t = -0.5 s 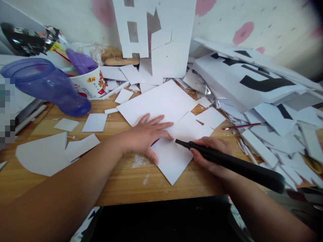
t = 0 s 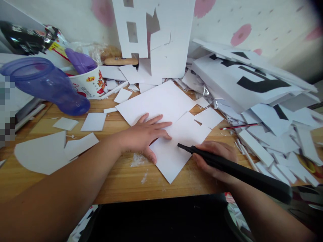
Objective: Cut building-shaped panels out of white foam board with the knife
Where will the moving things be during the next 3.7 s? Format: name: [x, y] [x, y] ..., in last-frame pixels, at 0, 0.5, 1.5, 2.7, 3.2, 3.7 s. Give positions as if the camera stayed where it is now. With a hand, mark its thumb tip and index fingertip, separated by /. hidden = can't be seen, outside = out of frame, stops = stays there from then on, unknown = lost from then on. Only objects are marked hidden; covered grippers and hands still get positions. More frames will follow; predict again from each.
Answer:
black utility knife: [236, 171] hidden [294, 185] hidden hidden hidden
notched white foam board sheet: [163, 126] [163, 125] [164, 126] [150, 138] [155, 115] [202, 19]
left hand: [158, 163]/[169, 139] [158, 164]/[169, 139] [153, 137]/[152, 132] [124, 165]/[122, 153] [110, 186]/[116, 152] unknown
right hand: [195, 152]/[196, 151] [197, 155]/[198, 153] [241, 154]/[225, 143] [193, 151]/[189, 142] [192, 149]/[188, 137] [195, 109]/[191, 104]

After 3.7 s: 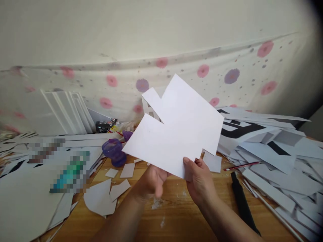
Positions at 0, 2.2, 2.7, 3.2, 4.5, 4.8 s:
black utility knife: [242, 203] [242, 203] [242, 203] [242, 203] [219, 182] [198, 174]
notched white foam board sheet: [177, 129] [114, 163] [139, 181] [161, 196] [173, 164] [172, 164]
right hand: [182, 157]/[186, 153] [168, 207]/[160, 200] [205, 186]/[202, 173] [216, 179]/[214, 184] [238, 173]/[226, 164] [210, 182]/[208, 169]

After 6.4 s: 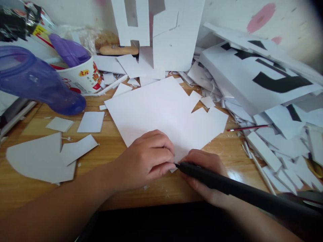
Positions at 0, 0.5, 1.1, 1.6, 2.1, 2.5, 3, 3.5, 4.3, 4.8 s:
black utility knife: [247, 193] [243, 155] [234, 158] [234, 162] [234, 173] [236, 181] [242, 195] [238, 200] [250, 141] [252, 148]
left hand: [177, 162]/[175, 166] [164, 145]/[169, 147] [162, 148]/[169, 148] [162, 148]/[169, 148] [164, 148]/[170, 148] [165, 150]/[169, 148] [165, 150]/[169, 147] [163, 150]/[169, 148] [173, 177]/[182, 154] [176, 174]/[181, 155]
right hand: [180, 172]/[181, 173] [197, 145]/[197, 138] [188, 145]/[191, 137] [186, 146]/[189, 140] [186, 149]/[189, 145] [189, 152]/[191, 149] [191, 158]/[192, 155] [193, 161]/[193, 160] [208, 130]/[209, 124] [201, 134]/[202, 129]

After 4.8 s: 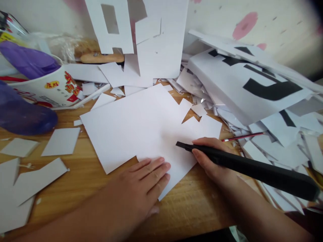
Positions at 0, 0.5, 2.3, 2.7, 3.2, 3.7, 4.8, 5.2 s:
black utility knife: [250, 168] [251, 175] [274, 167] [249, 149] [250, 138] [238, 133] [237, 128] [211, 126]
left hand: [164, 203]/[171, 176] [167, 197]/[172, 177] [163, 193]/[170, 176] [166, 209]/[172, 189] [167, 215]/[171, 193] [168, 213]/[173, 194] [166, 217]/[172, 192] [164, 212]/[170, 192]
right hand: [193, 151]/[193, 144] [198, 154]/[197, 152] [219, 155]/[219, 146] [221, 155]/[212, 138] [205, 138]/[209, 142] [198, 138]/[202, 144] [201, 129]/[206, 136] [174, 134]/[181, 139]

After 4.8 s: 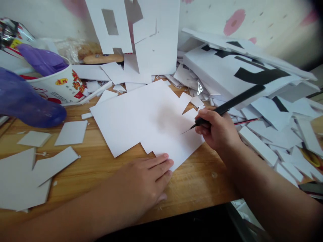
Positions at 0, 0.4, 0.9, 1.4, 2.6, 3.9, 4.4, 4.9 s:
black utility knife: [227, 106] [205, 107] [203, 108] [203, 107] [210, 101] [257, 126] [237, 143] [231, 156]
left hand: [169, 191]/[174, 172] [167, 188]/[172, 173] [169, 186]/[171, 175] [168, 187]/[170, 176] [167, 187]/[172, 176] [162, 177]/[169, 161] [161, 177]/[170, 158] [161, 178]/[169, 157]
right hand: [196, 111]/[202, 118] [173, 118]/[180, 124] [169, 124]/[176, 127] [170, 123]/[177, 127] [180, 115]/[185, 119] [210, 126]/[216, 123] [193, 134]/[200, 130] [193, 139]/[198, 139]

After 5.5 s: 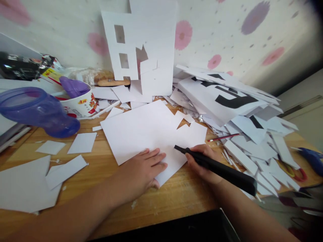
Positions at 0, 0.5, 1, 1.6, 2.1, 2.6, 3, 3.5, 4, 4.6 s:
black utility knife: [217, 168] [252, 180] [251, 178] [235, 175] [212, 166] [209, 165] [206, 165] [196, 177] [189, 171] [198, 173]
notched white foam board sheet: [150, 136] [152, 136] [157, 138] [157, 138] [157, 138] [156, 141] [156, 144] [153, 152] [150, 154] [150, 154]
left hand: [161, 186]/[167, 166] [157, 164]/[158, 160] [134, 166]/[137, 158] [127, 202]/[136, 188] [126, 199]/[138, 186] [129, 201]/[139, 185] [128, 199]/[138, 184] [130, 197]/[135, 185] [127, 194]/[134, 184] [109, 191]/[116, 178]
right hand: [187, 153]/[192, 154] [212, 157]/[217, 152] [216, 158]/[217, 149] [212, 154]/[214, 145] [206, 151]/[204, 139] unknown

